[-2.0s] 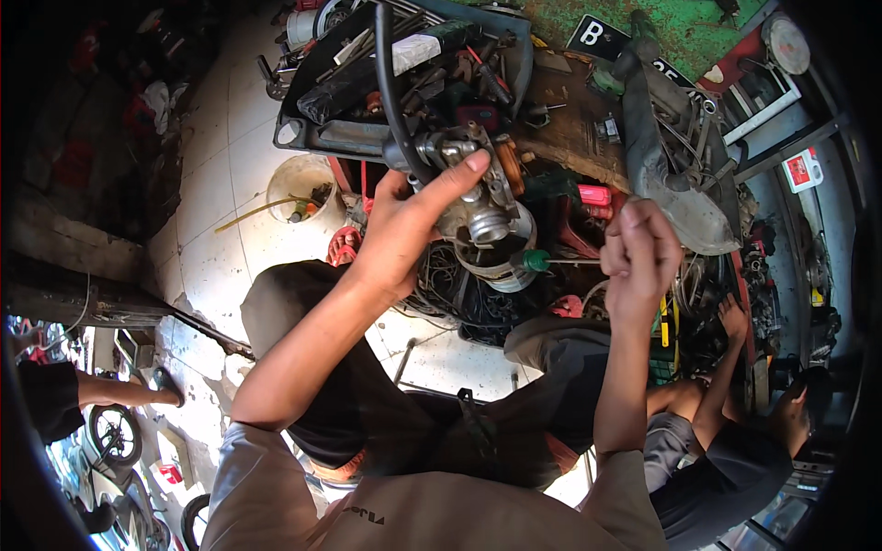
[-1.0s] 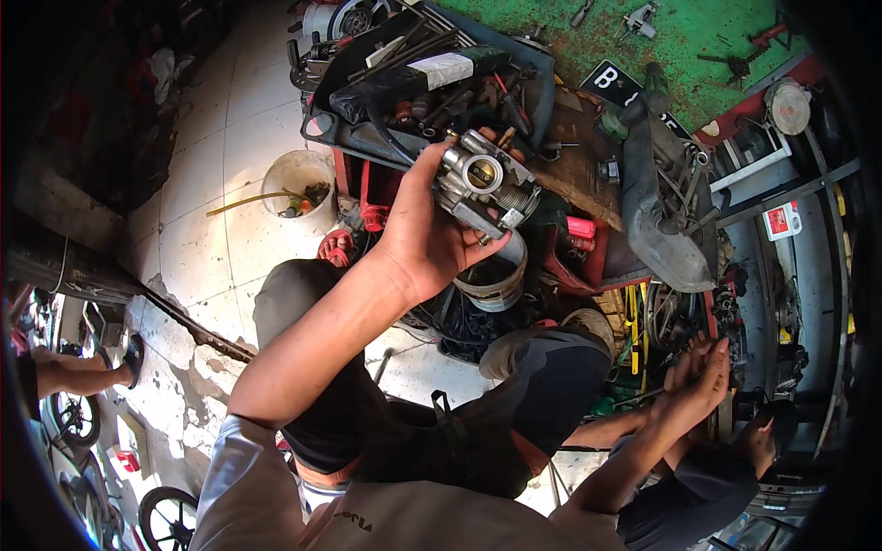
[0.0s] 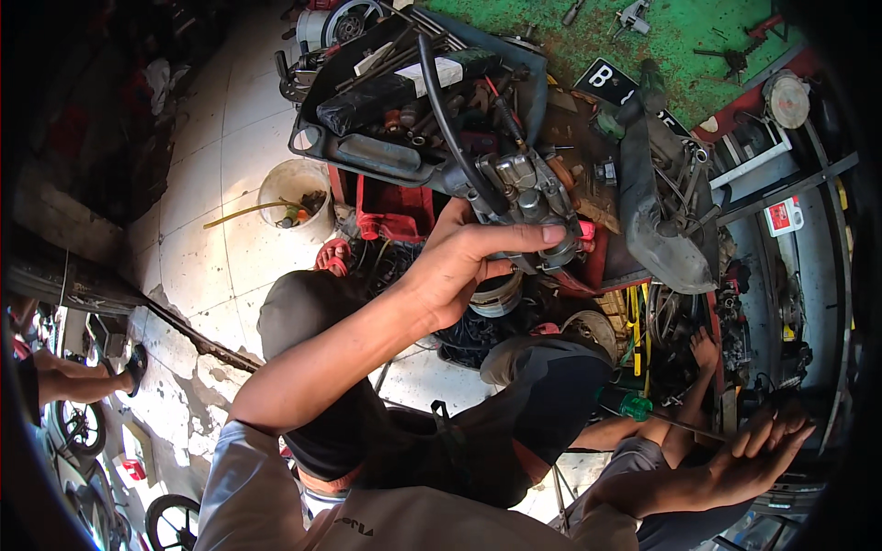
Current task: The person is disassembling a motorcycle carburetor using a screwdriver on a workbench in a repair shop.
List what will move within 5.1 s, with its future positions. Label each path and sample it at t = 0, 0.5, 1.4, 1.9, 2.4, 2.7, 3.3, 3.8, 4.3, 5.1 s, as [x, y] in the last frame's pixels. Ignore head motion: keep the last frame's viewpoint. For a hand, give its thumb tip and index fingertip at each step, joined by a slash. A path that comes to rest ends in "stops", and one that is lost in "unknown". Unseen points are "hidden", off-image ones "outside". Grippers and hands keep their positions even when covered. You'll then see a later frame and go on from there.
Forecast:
metal carburetor with black hose: [524, 207] [529, 211] [514, 238] [544, 255] [544, 282] [543, 277] [533, 238] [532, 266] [527, 261] [526, 207]
long green-handled screwdriver: [670, 420] [664, 400] [575, 258] [603, 266] [623, 312] [616, 284] [585, 283] [588, 267] [581, 280] [583, 272]
left hand: [542, 235]/[531, 204] [561, 265]/[541, 202] [497, 272]/[532, 229] [511, 245]/[557, 188] [530, 239]/[553, 176] [523, 250]/[564, 189] [514, 272]/[525, 222] [507, 287]/[544, 196] [516, 299]/[528, 225] [489, 207]/[499, 211]
right hand: [807, 427]/[789, 424] [768, 377]/[753, 372] [537, 294]/[532, 238] [536, 338]/[549, 249] [521, 365]/[584, 266] [522, 359]/[555, 286] [537, 312]/[543, 258] [552, 315]/[525, 289] [571, 293]/[516, 300] [573, 299]/[507, 260]

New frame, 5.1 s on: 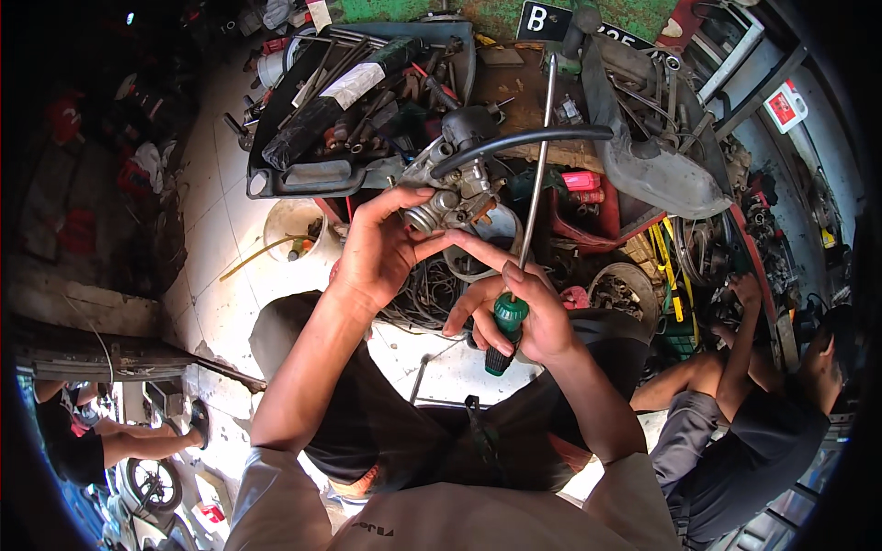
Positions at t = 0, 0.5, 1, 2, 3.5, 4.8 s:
metal carburetor with black hose: [455, 179] [446, 183] [417, 162] [438, 228] [286, 160] [360, 177]
long green-handled screwdriver: [531, 227] [546, 237] [541, 233] [515, 202] [478, 341] [515, 278]
left hand: [413, 193]/[431, 192] [409, 193]/[424, 194] [385, 171]/[417, 172] [419, 215]/[440, 212] [324, 196]/[244, 111] [371, 213]/[340, 120]
right hand: [515, 261]/[452, 237] [520, 251]/[468, 255] [519, 245]/[478, 251] [463, 260]/[485, 198] [509, 368]/[435, 300] [541, 217]/[531, 187]

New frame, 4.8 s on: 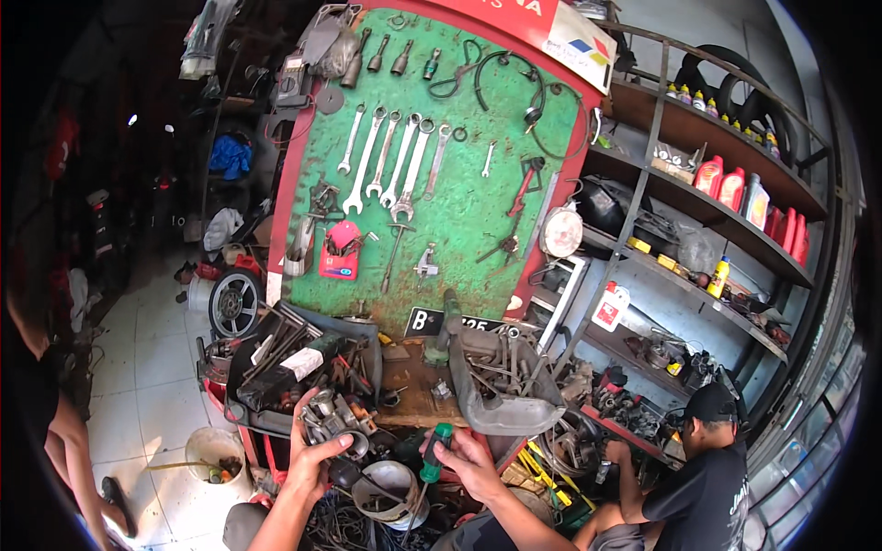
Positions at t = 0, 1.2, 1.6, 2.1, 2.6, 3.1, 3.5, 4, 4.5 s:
metal carburetor with black hose: [338, 427] [401, 467] [387, 476] [422, 468] [415, 460] [409, 463] [406, 474] [407, 477] [403, 481]
long green-handled screwdriver: [426, 485] [572, 417] [538, 426] [546, 435] [525, 428] [541, 447] [542, 457] [528, 450] [514, 436]
left hand: [351, 445]/[320, 391] [407, 494]/[394, 434] [394, 505]/[383, 453] [435, 499]/[419, 443] [425, 487]/[410, 436] [419, 493]/[406, 433] [411, 501]/[398, 443] [414, 503]/[402, 448] [405, 505]/[398, 456]
right hand: [435, 449]/[427, 435] [635, 433]/[580, 383] [598, 393]/[562, 400] [605, 390]/[597, 389] [589, 389]/[578, 372] [651, 389]/[621, 369] [642, 395]/[632, 394] [625, 391]/[611, 385] [603, 391]/[576, 378]

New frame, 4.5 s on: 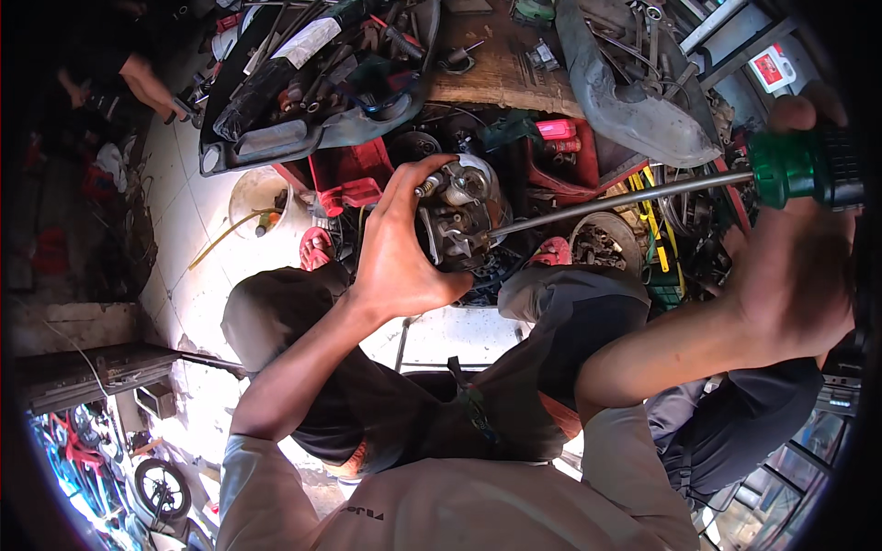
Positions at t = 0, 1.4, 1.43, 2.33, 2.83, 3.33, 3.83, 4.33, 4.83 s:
metal carburetor with black hose: [460, 214] [507, 375] [508, 374] [508, 377] [513, 383] [508, 379] [510, 383] [486, 399] [467, 398]
long green-handled screwdriver: [689, 186] [654, 397] [655, 394] [658, 425] [657, 423] [648, 434] [656, 426] [629, 456] [615, 434]
left hand: [460, 259]/[453, 166] [510, 395]/[513, 340] [511, 395]/[512, 339] [506, 399]/[514, 339] [512, 400]/[518, 343] [512, 400]/[515, 343] [511, 399]/[518, 342] [495, 429]/[488, 361] [483, 428]/[481, 375]

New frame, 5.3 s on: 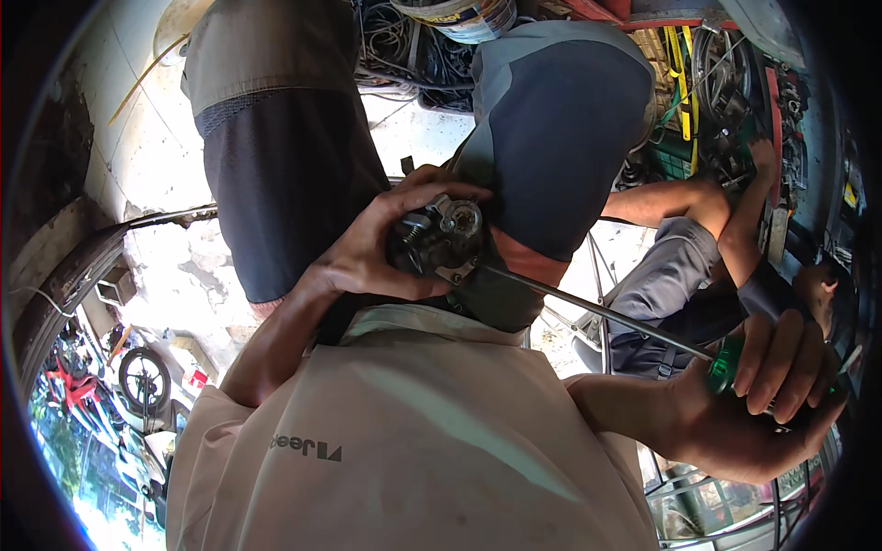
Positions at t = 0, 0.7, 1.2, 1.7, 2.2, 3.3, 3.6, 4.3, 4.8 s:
metal carburetor with black hose: [438, 238] [438, 233] [438, 226] [441, 220] [465, 230] [436, 215] stops
long green-handled screwdriver: [664, 337] [643, 347] [630, 302] [644, 283] [617, 309] [628, 302] [632, 302] [641, 310] [649, 306]
left hand: [441, 287]/[482, 204] [448, 197]/[451, 193] [445, 193]/[445, 185] [449, 189]/[449, 183] [487, 206]/[479, 196] [448, 170]/[447, 182] [445, 171]/[444, 179] [445, 175]/[440, 183] [446, 178]/[440, 188]

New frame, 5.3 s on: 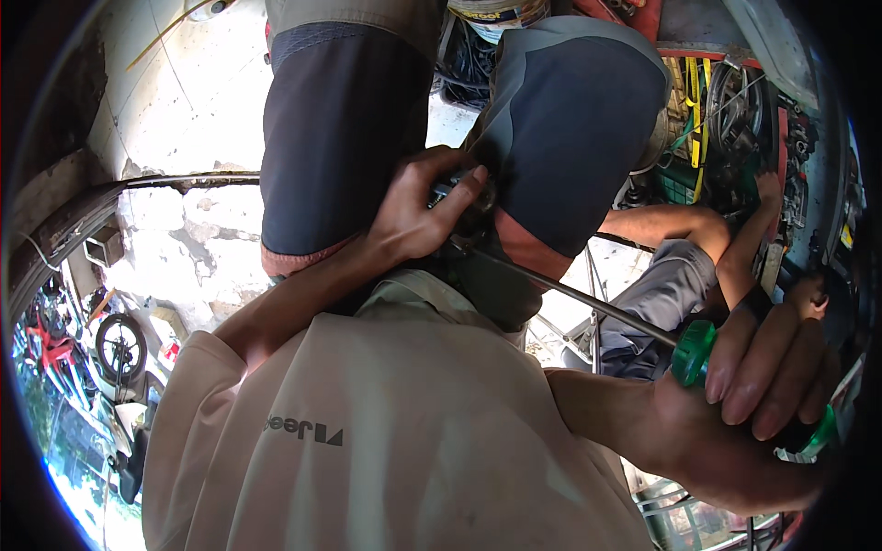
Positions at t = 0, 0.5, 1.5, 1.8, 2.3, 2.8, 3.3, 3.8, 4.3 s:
metal carburetor with black hose: [466, 211] [462, 201] [469, 205] [473, 202] [472, 206] [472, 201] [410, 57] outside outside
long green-handled screwdriver: [650, 331] [608, 360] [630, 338] [631, 333] [601, 330] [697, 320] [696, 130] outside [497, 43]
left hand: [483, 178]/[476, 173] [479, 169]/[475, 160] [478, 174]/[485, 171] [482, 172]/[488, 162] [499, 168]/[506, 163] [487, 166]/[491, 159] outside unknown
right hand: [803, 475]/[801, 405] [718, 531]/[715, 474] [747, 480]/[731, 454] [715, 465]/[727, 429] [746, 415]/[764, 391] [803, 329]/[811, 284] [696, 39]/[686, 27] outside outside

